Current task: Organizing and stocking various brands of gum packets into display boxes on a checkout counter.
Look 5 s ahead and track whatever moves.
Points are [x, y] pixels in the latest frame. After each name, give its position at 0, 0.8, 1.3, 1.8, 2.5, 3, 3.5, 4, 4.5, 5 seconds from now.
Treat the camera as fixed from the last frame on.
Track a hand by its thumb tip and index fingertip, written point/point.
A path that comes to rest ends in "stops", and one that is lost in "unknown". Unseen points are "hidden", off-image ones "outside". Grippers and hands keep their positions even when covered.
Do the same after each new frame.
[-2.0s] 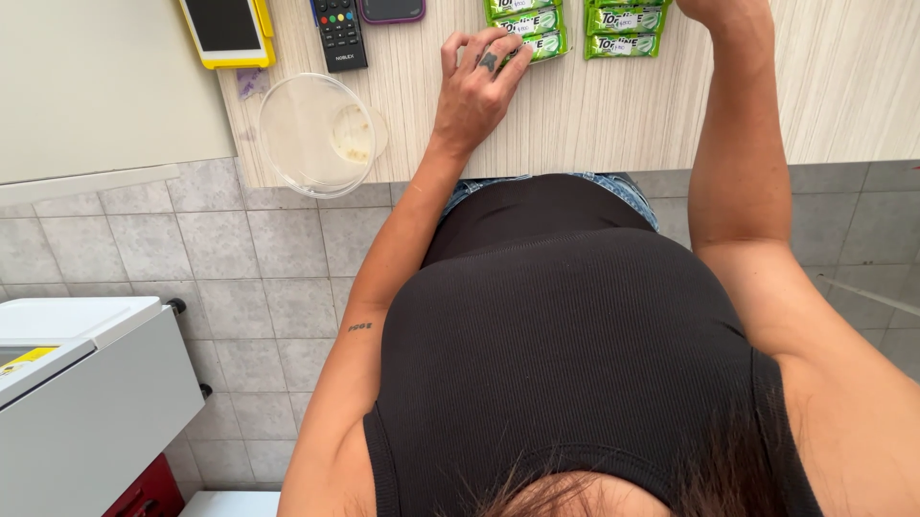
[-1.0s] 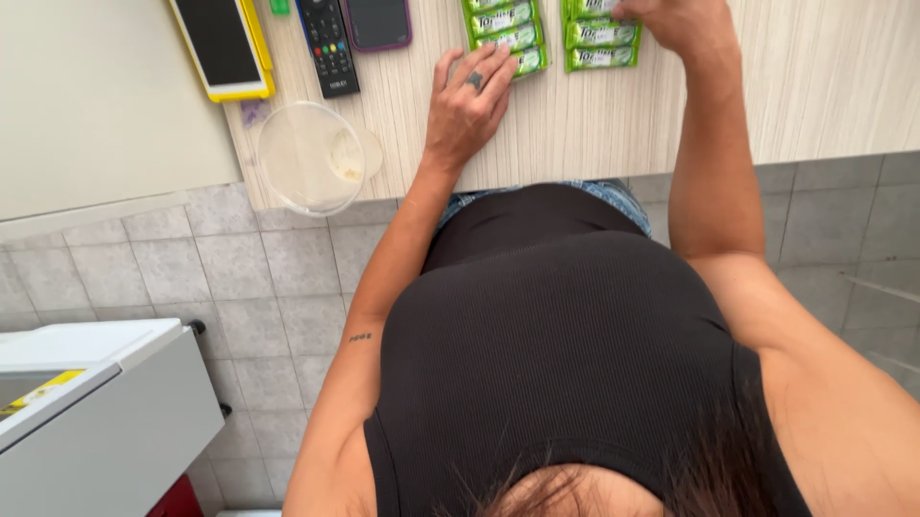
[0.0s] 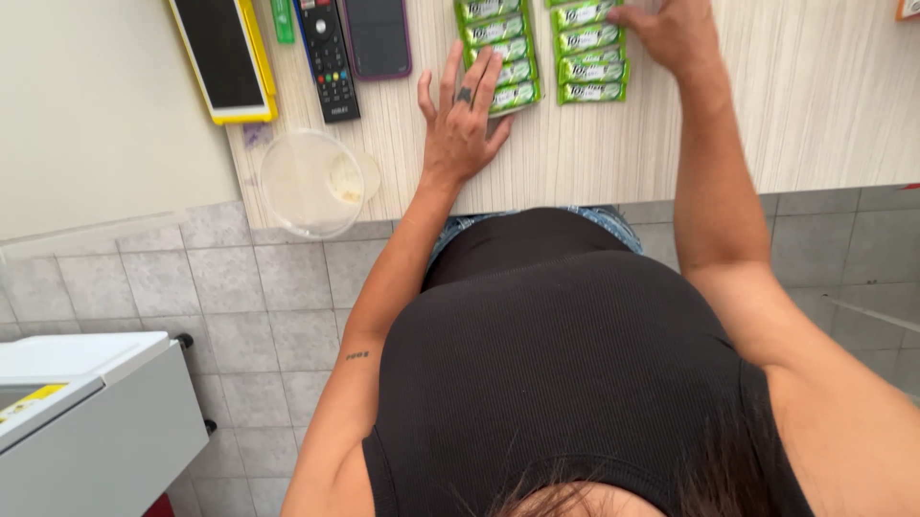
green gum display box: [497, 50] [499, 48] [498, 50] [500, 42] [502, 42] [508, 33] [508, 39] [504, 51] [504, 47] [503, 41]
green gum packet: hidden outside [490, 27] [499, 29] stops
green gum packet: hidden outside outside outside [599, 1] outside outside outside outside [495, 3]
left hand: [511, 113]/[497, 56] [508, 112]/[474, 56] [508, 108]/[482, 59] [532, 100]/[492, 35] [539, 81]/[512, 25] [540, 85]/[508, 17] [535, 92]/[500, 26] [467, 62]/[440, 21] [472, 52]/[464, 21] [467, 55]/[469, 32]

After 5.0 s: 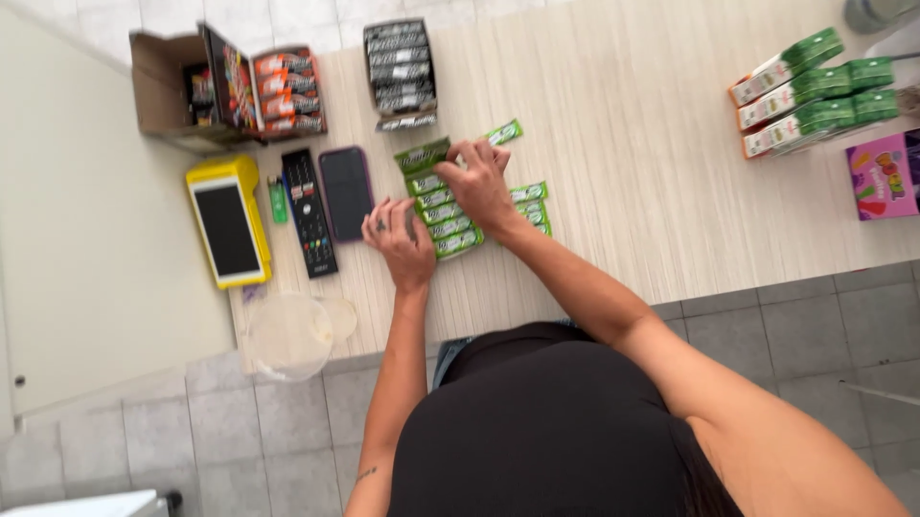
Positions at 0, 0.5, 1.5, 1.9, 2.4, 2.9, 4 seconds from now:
green gum display box: [441, 205] [438, 212] [438, 222] stops
green gum packet: [500, 136] [500, 136] [451, 249] stops
green gum packet: [526, 194] [526, 194] [526, 194] [510, 203] [437, 223] [445, 234] [445, 234]
left hand: [415, 217]/[415, 202] [400, 217]/[406, 208] [390, 227]/[406, 220] [402, 228]/[404, 216] [442, 256]/[446, 253] [453, 257]/[445, 240] [455, 260]/[451, 238]
right hand: [436, 168]/[440, 173] [523, 146]/[525, 124] [457, 242]/[454, 247] [501, 200]/[502, 188] [452, 216]/[454, 212] [484, 206]/[484, 204] unknown

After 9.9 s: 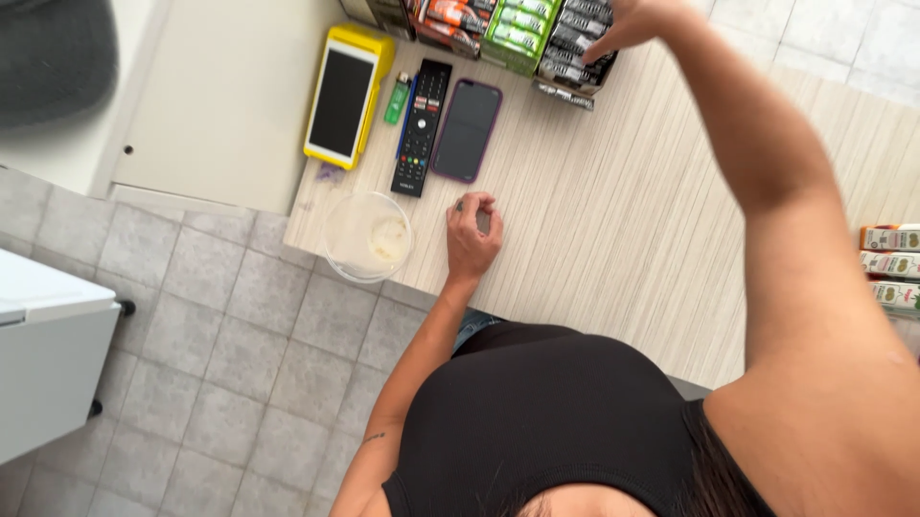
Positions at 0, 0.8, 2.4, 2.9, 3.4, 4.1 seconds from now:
orange gum display box: [451, 17] [451, 17] [451, 17] [557, 11] [677, 3] [652, 212]
left hand: [494, 213]/[493, 204] [502, 212]/[504, 201] [510, 220]/[510, 215] [510, 215]/[511, 213] [516, 218]/[519, 216] [516, 228]/[519, 227]

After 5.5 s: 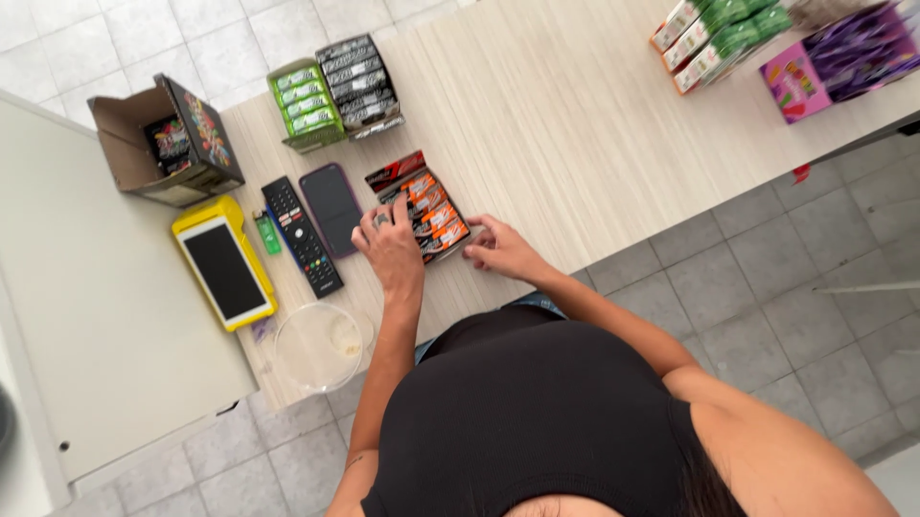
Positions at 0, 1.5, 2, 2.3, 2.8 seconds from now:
left hand: [402, 227]/[402, 199] [419, 244]/[408, 228] [410, 312]/[451, 313] [394, 321]/[435, 323] [399, 329]/[436, 334]
right hand: [468, 253]/[464, 222] [504, 157]/[519, 144] [597, 251]/[561, 290] [632, 247]/[588, 280] [605, 261]/[568, 305]

